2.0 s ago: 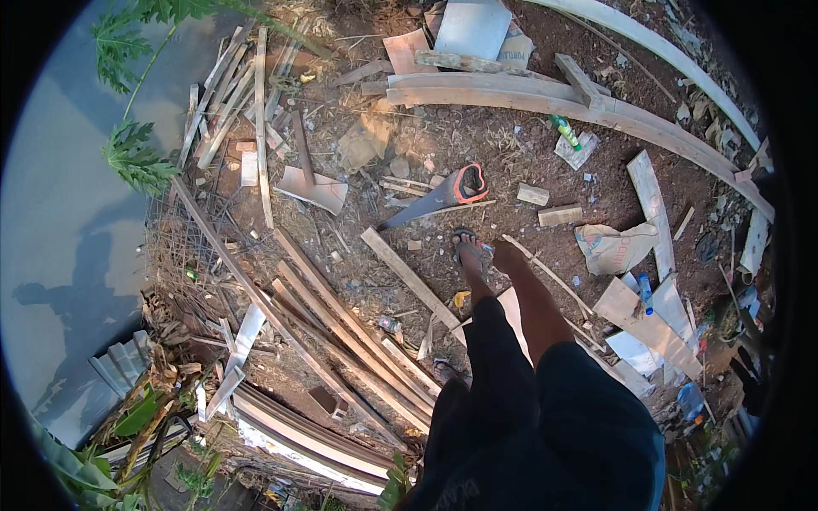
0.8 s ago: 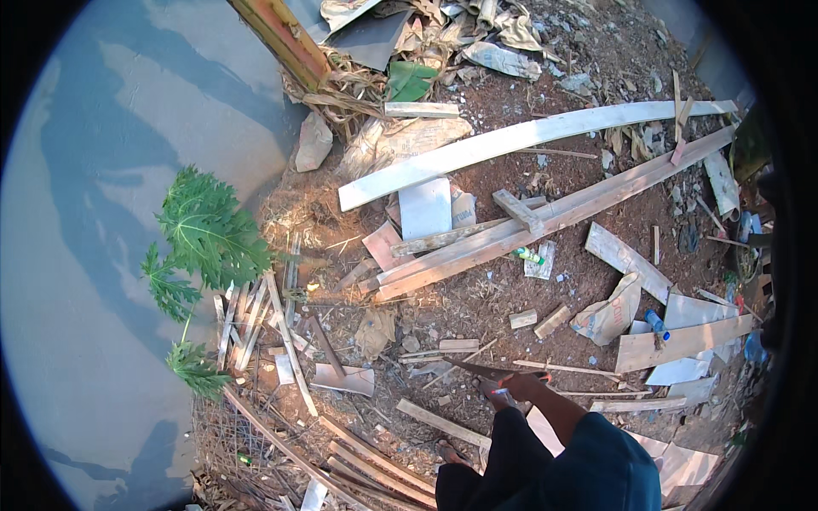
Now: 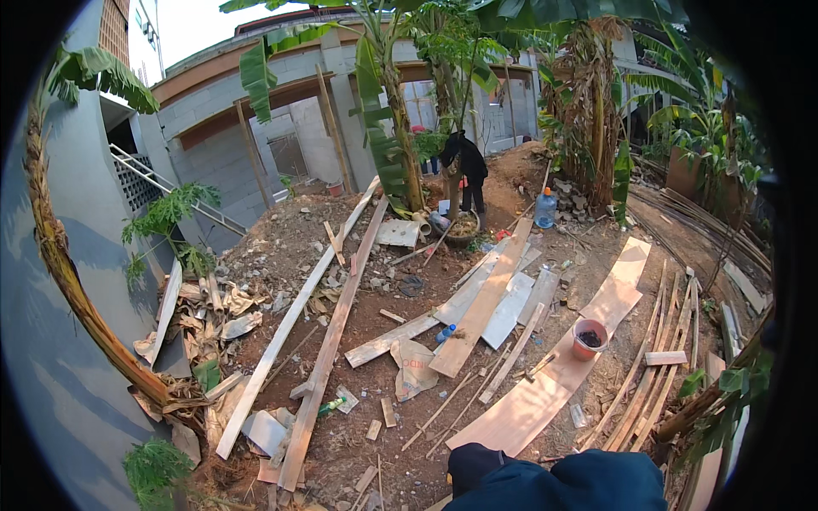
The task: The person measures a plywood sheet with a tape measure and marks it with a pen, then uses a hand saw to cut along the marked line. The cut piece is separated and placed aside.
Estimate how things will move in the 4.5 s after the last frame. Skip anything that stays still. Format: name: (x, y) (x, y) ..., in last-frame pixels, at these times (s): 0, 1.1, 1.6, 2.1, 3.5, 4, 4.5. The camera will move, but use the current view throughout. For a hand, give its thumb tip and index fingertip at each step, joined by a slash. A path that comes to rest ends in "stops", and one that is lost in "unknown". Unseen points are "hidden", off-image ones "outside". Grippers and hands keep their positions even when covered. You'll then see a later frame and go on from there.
hand saw with orange handle: hidden (589, 442) (630, 414) (665, 402) (641, 274) (634, 227) (634, 222)
left hand: (367, 508)/(368, 507) (467, 475)/(468, 481) (483, 460)/(477, 461) (608, 307)/(605, 310) (594, 253)/(592, 255) (598, 219)/(597, 220) (610, 198)/(610, 199)
right hand: (572, 464)/(575, 460) (595, 452)/(595, 458) (631, 417)/(626, 420) (666, 394)/(662, 397) (636, 271)/(636, 275) (624, 225)/(624, 224) (617, 210)/(621, 214)

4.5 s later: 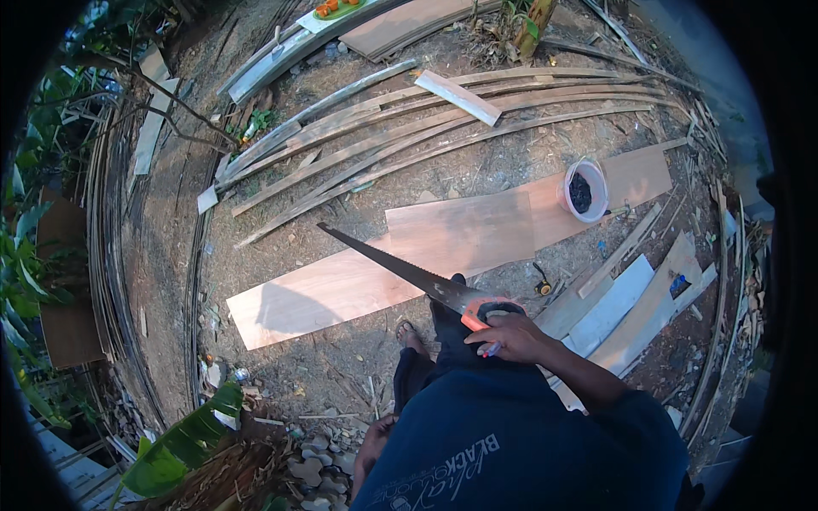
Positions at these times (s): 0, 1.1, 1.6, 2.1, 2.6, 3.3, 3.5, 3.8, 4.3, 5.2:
hand saw with orange handle: (432, 285) (464, 260) stops
red and white pen: (492, 350) (483, 288) hidden hidden hidden hidden hidden hidden hidden (475, 286)
left hand: (403, 429)/(406, 424) (458, 244)/(460, 224) stops
right hand: (484, 354)/(478, 334) (476, 291)/(474, 286) (477, 291)/(481, 280) stops

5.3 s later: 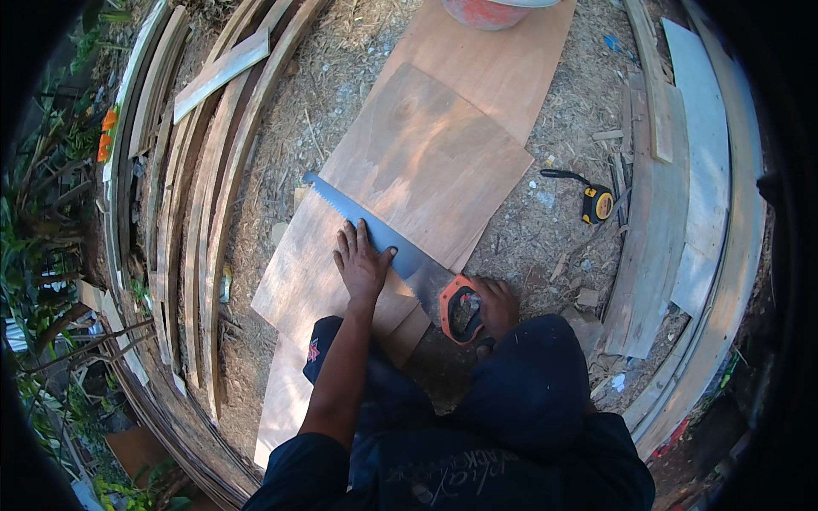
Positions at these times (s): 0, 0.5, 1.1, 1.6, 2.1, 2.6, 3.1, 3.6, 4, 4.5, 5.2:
red and white pen: (470, 296) (470, 297) (472, 301) hidden hidden hidden hidden hidden (489, 276) (354, 189) (359, 196)

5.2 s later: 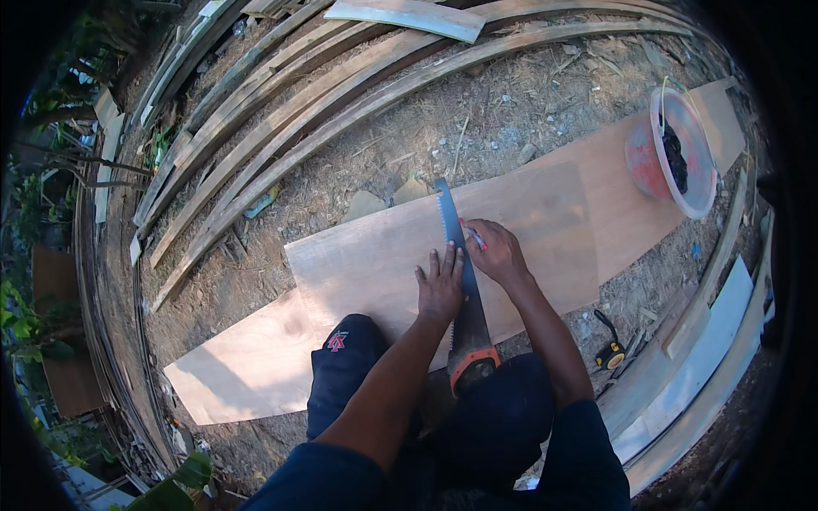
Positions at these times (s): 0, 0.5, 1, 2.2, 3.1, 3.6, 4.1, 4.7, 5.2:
hand saw with orange handle: (468, 299) (469, 308) (467, 303) (467, 308) (465, 310) (468, 316) (467, 313) stops
red and white pen: (476, 236) (501, 335) (499, 294) hidden hidden hidden hidden hidden hidden
short plywood sheet: (447, 264) (447, 264) (447, 264) (447, 264) (447, 264) (447, 264) (447, 264) (447, 264) (451, 242)
left hand: (464, 297)/(459, 249) (461, 296)/(456, 247) (460, 297)/(456, 247) (455, 294)/(451, 245) (449, 291)/(444, 242) (453, 289)/(447, 241) (450, 290)/(444, 241) (430, 242)/(418, 200) (389, 219)/(377, 187)
right hand: (473, 237)/(467, 222) (499, 340)/(498, 323) (499, 301)/(498, 283) (508, 375)/(513, 358) unknown

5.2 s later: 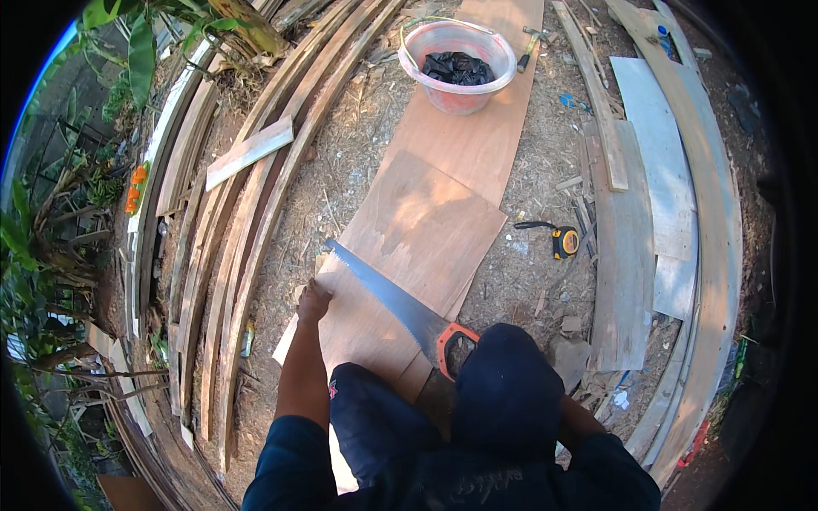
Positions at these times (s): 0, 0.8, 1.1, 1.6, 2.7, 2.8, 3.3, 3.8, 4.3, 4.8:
hand saw with orange handle: (409, 310) (446, 174) (394, 183) (311, 363) (314, 359) (318, 363) (307, 358) (307, 360) (310, 370) (310, 373)
short plywood sheet: (389, 277) (348, 299) (311, 333) (309, 339) (313, 338) (313, 339) (310, 341) (316, 347) stops
left hand: (332, 295)/(311, 280) (293, 295)/(280, 308) (259, 344)/(250, 349) (266, 315)/(272, 322) (272, 298)/(277, 310) (271, 299)/(276, 311) (272, 300)/(277, 313) (272, 301)/(277, 312) (273, 302)/(277, 308) (273, 300)/(276, 304)
right hand: (498, 365)/(501, 351) (567, 250)/(547, 214) (519, 289)/(515, 210) (396, 418)/(394, 389) (379, 407)/(376, 383) (373, 408)/(372, 384) (363, 407)/(360, 383) (370, 403)/(367, 380) (379, 410)/(370, 387) (389, 411)/(382, 387)

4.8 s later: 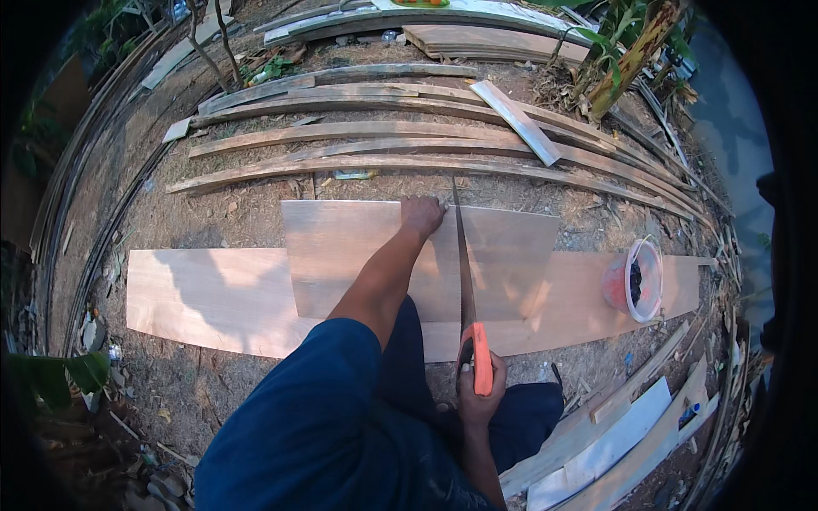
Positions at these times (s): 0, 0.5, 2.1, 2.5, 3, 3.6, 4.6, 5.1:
hand saw with orange handle: (467, 291) (471, 303) (467, 281) (467, 312) (464, 314) (463, 276) (466, 316) (459, 313)
right hand: (466, 367)/(484, 352) (472, 379)/(490, 364) (465, 343)/(485, 326) (464, 381)/(481, 364) (457, 390)/(477, 372) (463, 342)/(478, 322) (462, 389)/(480, 369) (451, 381)/(472, 360)

